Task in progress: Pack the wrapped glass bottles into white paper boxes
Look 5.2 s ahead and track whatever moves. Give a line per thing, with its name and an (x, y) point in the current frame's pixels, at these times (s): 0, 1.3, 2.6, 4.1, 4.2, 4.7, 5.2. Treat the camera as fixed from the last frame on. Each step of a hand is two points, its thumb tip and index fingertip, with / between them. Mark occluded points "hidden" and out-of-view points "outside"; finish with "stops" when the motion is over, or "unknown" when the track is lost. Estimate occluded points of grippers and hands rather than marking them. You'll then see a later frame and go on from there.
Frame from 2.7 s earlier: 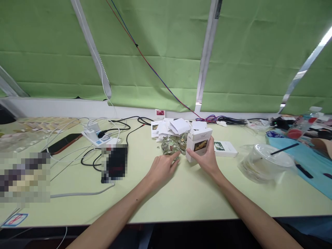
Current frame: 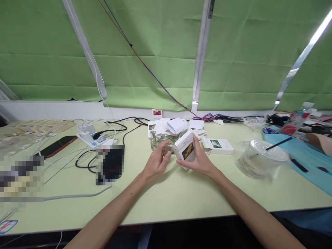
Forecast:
white paper box with yellow picture: (185, 149) (176, 150) (174, 150) (173, 151) (173, 151) (170, 150) (170, 150)
left hand: (169, 153)/(170, 142) (169, 151)/(169, 147) (169, 148)/(166, 142) (161, 145)/(161, 138) (161, 145)/(161, 138) (154, 147)/(156, 143) (177, 171)/(173, 179)
right hand: (178, 161)/(189, 131) (188, 146)/(184, 142) (182, 151)/(183, 140) (184, 148)/(185, 135) (185, 147)/(186, 134) (195, 140)/(191, 133) (178, 124)/(182, 119)

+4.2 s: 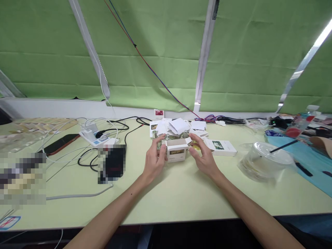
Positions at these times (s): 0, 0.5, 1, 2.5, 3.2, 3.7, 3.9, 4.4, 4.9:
plain white folded cardboard insert: (179, 126) (179, 126) (179, 126) (170, 109) (201, 124) (206, 130) (206, 133) (192, 149) (186, 157)
left hand: (165, 144)/(165, 138) (159, 147)/(160, 142) (181, 171)/(177, 179) (179, 168)/(172, 178) (178, 166)/(175, 174) (178, 164)/(179, 166) (177, 163)/(178, 162) (183, 166)/(173, 147) (185, 167)/(179, 146)
right hand: (189, 147)/(190, 134) (199, 140)/(195, 134) (181, 124)/(185, 119) (167, 114)/(180, 100) (206, 126)/(210, 117) (218, 127)/(203, 121) (216, 133)/(208, 121) (194, 164)/(202, 127) (186, 179)/(194, 135)

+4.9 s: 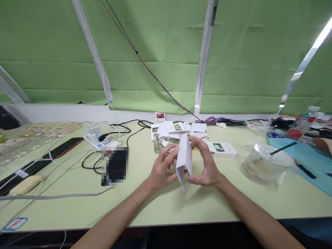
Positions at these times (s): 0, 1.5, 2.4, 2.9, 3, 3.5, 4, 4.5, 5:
plain white folded cardboard insert: (184, 159) (182, 161) (182, 161) (184, 159) (184, 159) (185, 160) (184, 165) (182, 169) (186, 173)
left hand: (184, 169)/(179, 149) (180, 164)/(177, 147) (185, 170)/(177, 147) (188, 169)/(177, 143) (187, 168)/(178, 143) (188, 168)/(178, 145) (187, 168)/(178, 150) (184, 168)/(174, 151) (187, 171)/(181, 153)
right hand: (185, 180)/(193, 138) (185, 181)/(193, 141) (186, 180)/(192, 141) (190, 175)/(192, 139) (191, 174)/(191, 139) (194, 177)/(188, 142) (199, 185)/(186, 145) (190, 151)/(189, 143) (181, 173)/(178, 147)

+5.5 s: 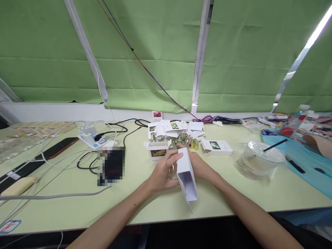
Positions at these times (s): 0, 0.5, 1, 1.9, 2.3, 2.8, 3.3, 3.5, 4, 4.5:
plain white folded cardboard insert: (186, 176) (182, 155) (180, 148) (188, 151) (189, 151) (196, 146) stops
left hand: (185, 177)/(183, 156) (189, 171)/(180, 146) (186, 165)/(178, 143) (190, 168)/(185, 152) (188, 165)/(185, 154) (186, 161)/(184, 154) (184, 165)/(184, 155) (178, 164)/(180, 158) (154, 147)/(156, 144) (153, 144)/(153, 142)
right hand: (183, 163)/(176, 150) (192, 142)/(185, 143) (182, 164)/(180, 139) (180, 162)/(185, 134) (181, 157)/(187, 135) (196, 136)/(192, 138) (200, 134)/(196, 135) (200, 133)/(195, 136) (194, 138)/(196, 134) (195, 138)/(197, 133)

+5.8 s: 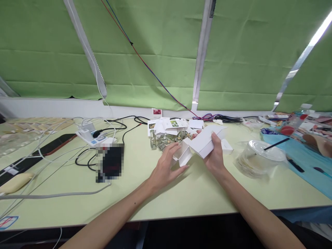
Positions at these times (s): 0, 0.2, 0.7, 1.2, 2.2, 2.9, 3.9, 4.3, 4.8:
plain white folded cardboard insert: (205, 140) (204, 140) (202, 141) (201, 142) (199, 145) (198, 145) stops
left hand: (186, 165)/(183, 146) (187, 167)/(185, 148) (187, 169)/(187, 150) (188, 171)/(188, 151) (188, 170)/(185, 146) stops
right hand: (212, 130)/(201, 132) (211, 131)/(200, 132) (205, 131)/(198, 133) (202, 134)/(202, 132) (195, 140)/(206, 133) (190, 144)/(206, 132) (187, 148)/(203, 131) stops

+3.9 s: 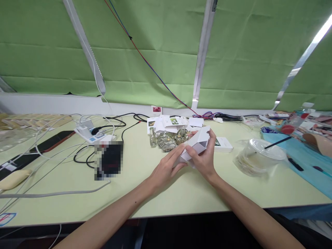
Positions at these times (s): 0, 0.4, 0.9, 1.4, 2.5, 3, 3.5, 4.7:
plain white folded cardboard insert: (197, 142) (197, 143) (197, 142) (196, 141) (194, 141) (192, 140) (191, 139) (189, 140)
right hand: (187, 146)/(204, 129) (186, 146)/(204, 129) (187, 146)/(206, 129) (186, 146)/(207, 131) (185, 145)/(201, 128) (184, 145)/(198, 127) (182, 146)/(193, 127) (179, 149)/(189, 130)

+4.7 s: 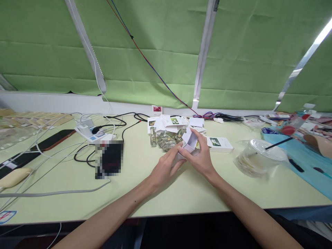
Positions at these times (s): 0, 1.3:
right hand: (180, 148)/(190, 130) (188, 142)/(190, 129)

